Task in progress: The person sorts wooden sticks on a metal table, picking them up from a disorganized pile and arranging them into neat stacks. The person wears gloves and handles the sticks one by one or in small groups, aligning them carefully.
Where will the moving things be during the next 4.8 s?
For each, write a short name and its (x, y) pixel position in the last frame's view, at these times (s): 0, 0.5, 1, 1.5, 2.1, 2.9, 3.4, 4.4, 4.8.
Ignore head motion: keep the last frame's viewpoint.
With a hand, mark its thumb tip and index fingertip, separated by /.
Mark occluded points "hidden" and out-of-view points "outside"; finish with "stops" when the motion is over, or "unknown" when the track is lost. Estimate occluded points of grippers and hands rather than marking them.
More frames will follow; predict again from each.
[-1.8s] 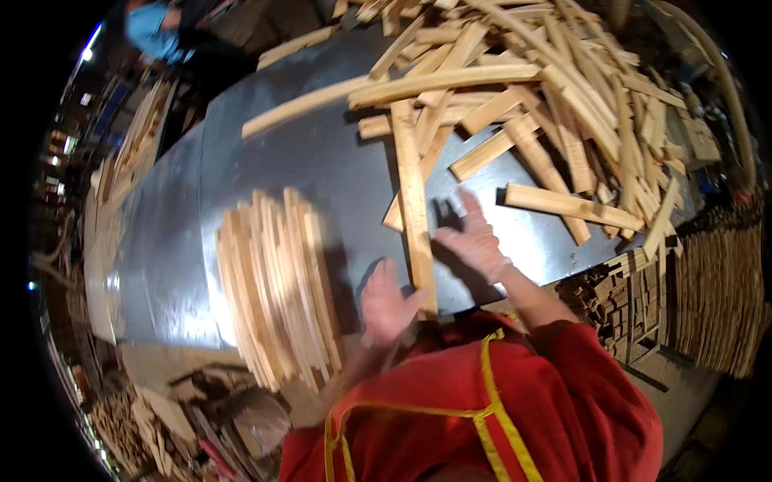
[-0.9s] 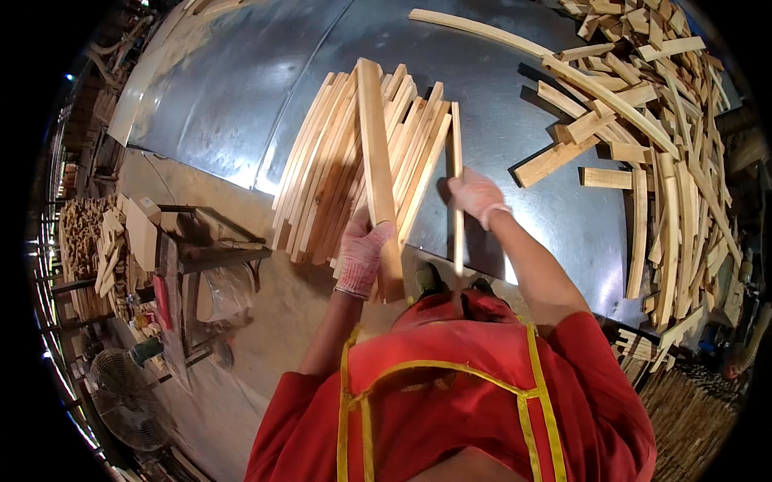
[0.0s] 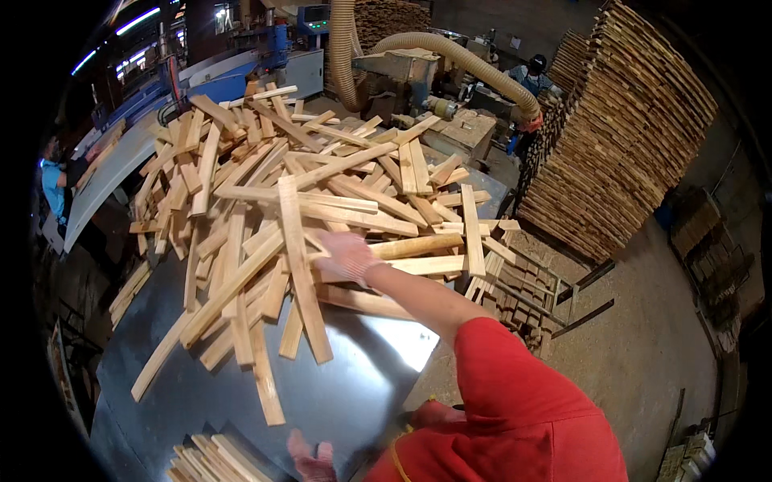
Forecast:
pale wooden stick: (404, 266) (351, 286) (379, 391) (317, 460) (262, 446) outside hidden hidden hidden
tan wooden stick: (404, 248) (351, 271) (405, 394) (309, 429) (261, 436) (296, 477) hidden hidden hidden
curved wooden stick: hidden hidden hidden (304, 380) (281, 313) (291, 375) (281, 471) (285, 460) (285, 460)
tan wooden stick: hidden hidden hidden hidden (312, 387) (312, 387) (312, 387) (285, 450) (278, 456)
left hand: (323, 446)/(300, 431) (327, 366)/(302, 351) (343, 441)/(325, 429) (339, 478)/(321, 466) (323, 477)/(289, 479) outside outside outside outside
right hand: (319, 260)/(318, 230) (386, 294)/(382, 274) (356, 363)/(351, 341) (304, 434)/(300, 417) (266, 316)/(271, 305) (276, 381)/(273, 366) outside/(284, 469) (294, 460)/(287, 447) (227, 428)/(214, 413)

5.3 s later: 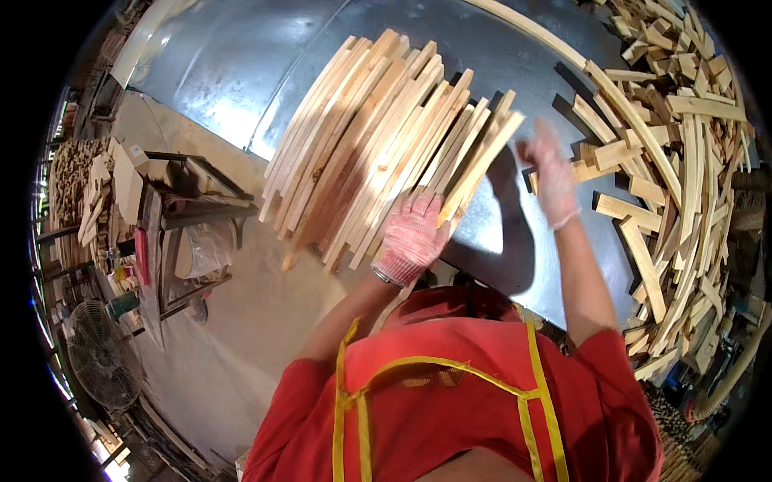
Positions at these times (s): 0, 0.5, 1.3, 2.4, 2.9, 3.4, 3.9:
broad curved wooden stick: hidden hidden hidden hidden (434, 181) (420, 177) (515, 161)
left hand: (447, 220)/(435, 192) (343, 180)/(342, 152) (318, 220)/(309, 200) (378, 283)/(371, 270) (397, 265)/(406, 264) (379, 275)/(373, 267) (368, 244)/(354, 219)
right hand: (527, 143)/(525, 125) (439, 221)/(452, 199) (687, 138)/(680, 135) (506, 202)/(505, 194) (451, 221)/(469, 204) (407, 219)/(409, 201) (479, 225)/(489, 206)

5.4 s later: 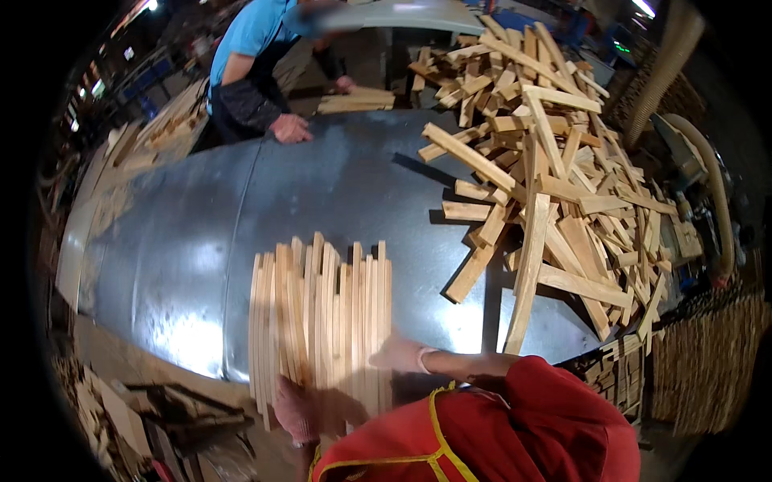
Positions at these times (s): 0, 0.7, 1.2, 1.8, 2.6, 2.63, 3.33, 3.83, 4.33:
broad curved wooden stick: (528, 265) (528, 265) (515, 276) (348, 316) (214, 303) (210, 308) hidden hidden hidden
knotty flat wooden stick: hidden hidden hidden (368, 254) (368, 254) (368, 254) (345, 275) (284, 310) (327, 225)
curved wooden stick: hidden hidden hidden hidden hidden hidden (493, 259) (442, 279) (355, 308)
left hand: (303, 388)/(278, 375) (221, 361)/(203, 350) (364, 367)/(356, 334) (361, 332)/(365, 330) (244, 368)/(229, 352) (234, 370)/(214, 355) (335, 318)/(318, 300) (308, 345)/(317, 338) (329, 333)/(334, 312)
right hand: (371, 361)/(391, 328) (303, 312)/(312, 293) (497, 296)/(519, 268) (380, 365)/(373, 355) (417, 311)/(422, 289) (425, 290)/(431, 266) (473, 237)/(474, 198) (430, 276)/(445, 241) (339, 342)/(332, 324)

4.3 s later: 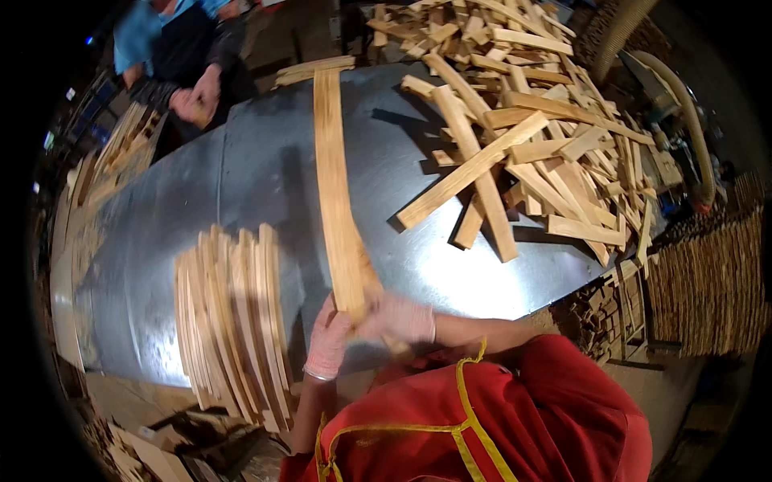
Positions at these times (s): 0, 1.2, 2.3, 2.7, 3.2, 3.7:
knotty flat wooden stick: (334, 193) (269, 312) hidden hidden hidden hidden
curved wooden stick: (368, 277) (286, 298) (283, 310) hidden hidden hidden
pale knotted wooden stick: (479, 175) (400, 272) (304, 274) (289, 288) (288, 311) (288, 311)
brown wooden stick: hidden (415, 161) (392, 211) (389, 256) (361, 263) (398, 236)
curved wooden stick: hidden hidden (502, 210) (502, 210) (502, 214) (442, 240)
left hand: (348, 310)/(347, 286) (299, 355)/(280, 337) (320, 354)/(303, 342) (318, 353)/(293, 331) (379, 306)/(381, 294) (425, 316)/(410, 297)
right hand: (362, 317)/(348, 299) (404, 295)/(408, 273) (431, 262)/(419, 263) (404, 340)/(394, 336) (481, 247)/(499, 227) (417, 295)/(406, 283)

